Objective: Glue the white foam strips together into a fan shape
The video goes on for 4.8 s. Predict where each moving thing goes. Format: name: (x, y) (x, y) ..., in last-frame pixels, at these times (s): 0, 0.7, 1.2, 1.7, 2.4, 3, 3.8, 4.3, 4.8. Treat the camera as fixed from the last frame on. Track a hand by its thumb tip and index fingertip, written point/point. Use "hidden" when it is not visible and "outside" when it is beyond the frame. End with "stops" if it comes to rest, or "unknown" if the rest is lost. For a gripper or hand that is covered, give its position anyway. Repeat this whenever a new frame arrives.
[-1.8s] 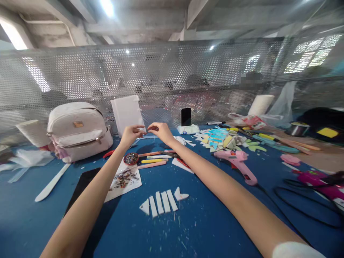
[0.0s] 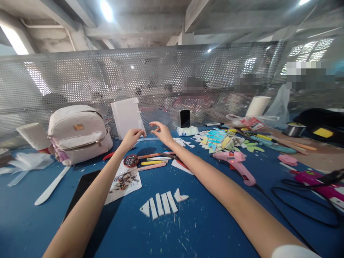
thin clear fishing line: (146, 133) (145, 129) (138, 132) (140, 132) (143, 132) (143, 134) (143, 131) (144, 134) (140, 137)
left hand: (147, 134)/(146, 131) (142, 123)/(142, 122) (137, 127)/(136, 126) unknown
right hand: (149, 130)/(149, 125) (145, 129)/(146, 127) (148, 123)/(148, 121) (140, 132)/(140, 131) (143, 131)/(142, 130) (142, 132)/(142, 131) (143, 133)/(143, 131) (146, 134)/(146, 131) (177, 157)/(177, 154)

